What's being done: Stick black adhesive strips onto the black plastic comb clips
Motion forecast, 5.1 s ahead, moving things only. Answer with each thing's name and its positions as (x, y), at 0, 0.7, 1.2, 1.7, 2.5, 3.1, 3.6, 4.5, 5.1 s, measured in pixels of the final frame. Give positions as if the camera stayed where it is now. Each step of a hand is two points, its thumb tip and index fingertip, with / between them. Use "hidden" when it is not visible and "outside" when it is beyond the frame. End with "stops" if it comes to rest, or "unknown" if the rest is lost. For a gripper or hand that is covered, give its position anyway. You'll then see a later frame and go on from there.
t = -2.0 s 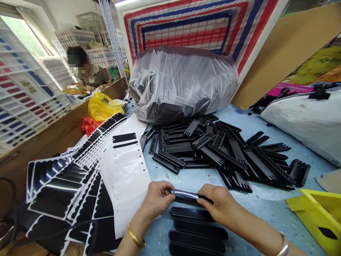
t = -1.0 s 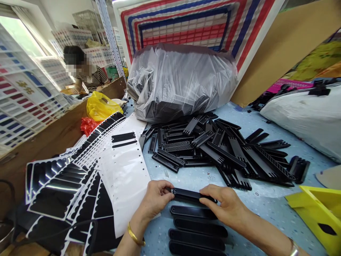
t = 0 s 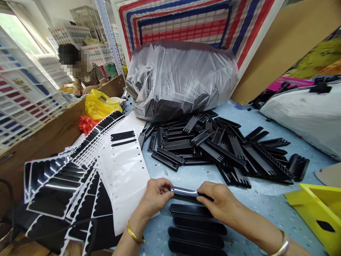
black adhesive strip: (186, 192) (186, 193) (188, 194) (186, 192) (188, 195) (187, 195) (188, 195) (191, 197) (196, 196)
black plastic comb clip: (188, 196) (188, 196) (189, 197) (188, 196) (189, 198) (189, 198) (189, 199) (191, 199) (195, 198)
left hand: (172, 194)/(175, 191) (173, 185)/(173, 189) (175, 187)/(176, 191) (171, 180)/(172, 186) (174, 184)/(174, 190) (174, 185)/(174, 191) (175, 187)/(174, 193) (175, 188)/(177, 191) (197, 187)/(190, 192)
right hand: (199, 196)/(198, 202) (199, 197)/(197, 202) (199, 196)/(197, 202) (198, 197)/(196, 202) (197, 200)/(193, 201) (200, 201)/(192, 198) (199, 198)/(192, 197) (217, 189)/(215, 201) (209, 190)/(210, 199)

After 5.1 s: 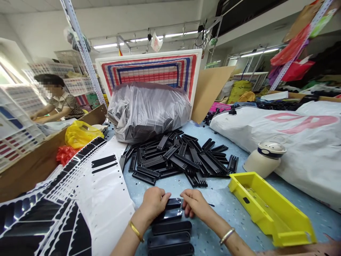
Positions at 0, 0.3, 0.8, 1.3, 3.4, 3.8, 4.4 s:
black adhesive strip: (170, 203) (172, 204) (168, 209) (163, 209) (154, 221) (152, 221) (164, 204)
black plastic comb clip: (169, 204) (172, 204) (168, 210) (163, 210) (154, 222) (152, 222) (164, 205)
black plastic comb clip: (166, 215) (166, 215) (168, 218) (164, 218) (155, 230) (154, 231) (160, 212)
black plastic comb clip: (172, 228) (172, 228) (172, 228) (169, 229) (157, 239) (162, 239) (158, 221)
black plastic comb clip: (169, 240) (169, 240) (169, 240) (170, 237) (155, 249) (163, 248) (155, 226)
black plastic comb clip: (170, 251) (170, 251) (170, 251) (172, 248) outside outside (151, 231)
left hand: (170, 194)/(166, 201) (170, 195)/(163, 199) (151, 205)/(152, 210) (144, 222)/(143, 206) unknown
right hand: (179, 193)/(180, 202) (176, 196)/(183, 206) (180, 198)/(182, 206) (180, 189)/(170, 198) (157, 253)/(161, 226) (151, 228)/(161, 224) (162, 214)/(171, 215)

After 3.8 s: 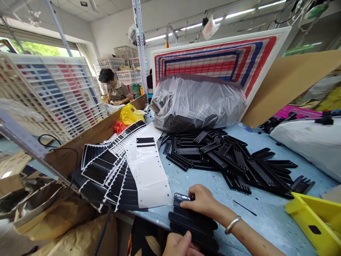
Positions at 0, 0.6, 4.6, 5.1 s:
black adhesive strip: (182, 198) (197, 190) hidden hidden
black plastic comb clip: (182, 199) (197, 191) hidden hidden
black plastic comb clip: (184, 206) (193, 195) hidden hidden
black plastic comb clip: (192, 215) (189, 200) hidden hidden
black plastic comb clip: (190, 223) (186, 203) hidden hidden
black plastic comb clip: (193, 235) (180, 206) hidden hidden
black plastic comb clip: hidden hidden (178, 151) (187, 166)
black plastic comb clip: hidden hidden (196, 175) (207, 192)
black plastic comb clip: hidden hidden (190, 180) (206, 208)
left hand: (184, 226)/(190, 239) (188, 203)/(188, 204) (183, 181)/(190, 166) (190, 199)/(194, 200)
right hand: (181, 203)/(191, 204) (193, 198)/(202, 202) (270, 209)/(267, 209) (222, 206)/(219, 204)

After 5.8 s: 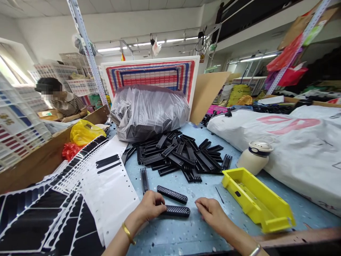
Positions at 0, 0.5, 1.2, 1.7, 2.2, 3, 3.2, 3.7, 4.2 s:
black plastic comb clip: (144, 181) (144, 181) (144, 181) (144, 181) (146, 171) (166, 173) (169, 183) (173, 198) (175, 192)
black plastic comb clip: (172, 194) (173, 195) (172, 200) (172, 204) (172, 204) (172, 204) (172, 204) (172, 204) (177, 198)
black plastic comb clip: (174, 211) (173, 210) (173, 210) (172, 211) (172, 211) (172, 211) (172, 211) (172, 211) (179, 204)
left hand: (165, 208)/(166, 210) (159, 184)/(160, 186) (156, 199)/(160, 200) (159, 219)/(159, 209) (147, 184)/(145, 182) (157, 187)/(164, 177) (164, 191)/(166, 181) (166, 192)/(169, 190) (175, 216)/(171, 192)
right hand: (194, 202)/(195, 212) (183, 193)/(185, 203) (188, 203)/(181, 200) (189, 217)/(183, 209) (188, 192)/(186, 193) (172, 177)/(168, 171) (176, 186)/(175, 186) (184, 189)/(188, 198) (178, 165)/(179, 157)

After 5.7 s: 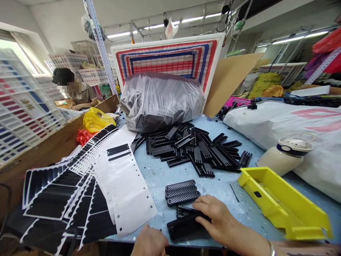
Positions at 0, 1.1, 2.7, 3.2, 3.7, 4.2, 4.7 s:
black plastic comb clip: (185, 227) (190, 238) (177, 210) stops
black plastic comb clip: (189, 212) (199, 217) (211, 223) (196, 251) outside outside outside
left hand: (167, 247)/(165, 245) (163, 241)/(170, 233) (183, 225)/(172, 197) (191, 234)/(182, 218) (173, 212)/(178, 218) (171, 217)/(176, 225) (168, 234)/(172, 225)
right hand: (200, 216)/(191, 214) (215, 220)/(217, 228) (233, 232)/(225, 228) unknown

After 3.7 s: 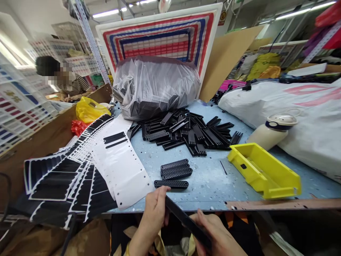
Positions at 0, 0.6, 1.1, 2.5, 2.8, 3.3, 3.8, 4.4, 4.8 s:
black plastic comb clip: (171, 184) (171, 184) (171, 184) (171, 184) (173, 186) (177, 181) stops
black plastic comb clip: (185, 220) (179, 218) (185, 223) hidden hidden hidden hidden hidden hidden
black plastic comb clip: hidden hidden hidden hidden hidden hidden (193, 149) (194, 149) (201, 154)
left hand: (167, 185)/(173, 191) (166, 189)/(171, 197) (163, 202)/(167, 197) (155, 194)/(153, 185) (159, 192)/(159, 176) (165, 186)/(162, 169) (157, 182)/(156, 166) (156, 177)/(161, 165) (156, 178)/(161, 166)
right hand: (197, 207)/(188, 231) (181, 228)/(184, 238) (199, 244)/(187, 214) (207, 196)/(201, 194) (197, 171)/(192, 161) (185, 161)/(184, 168) (203, 177)/(196, 173) (194, 157)/(196, 153) (208, 158)/(208, 162)

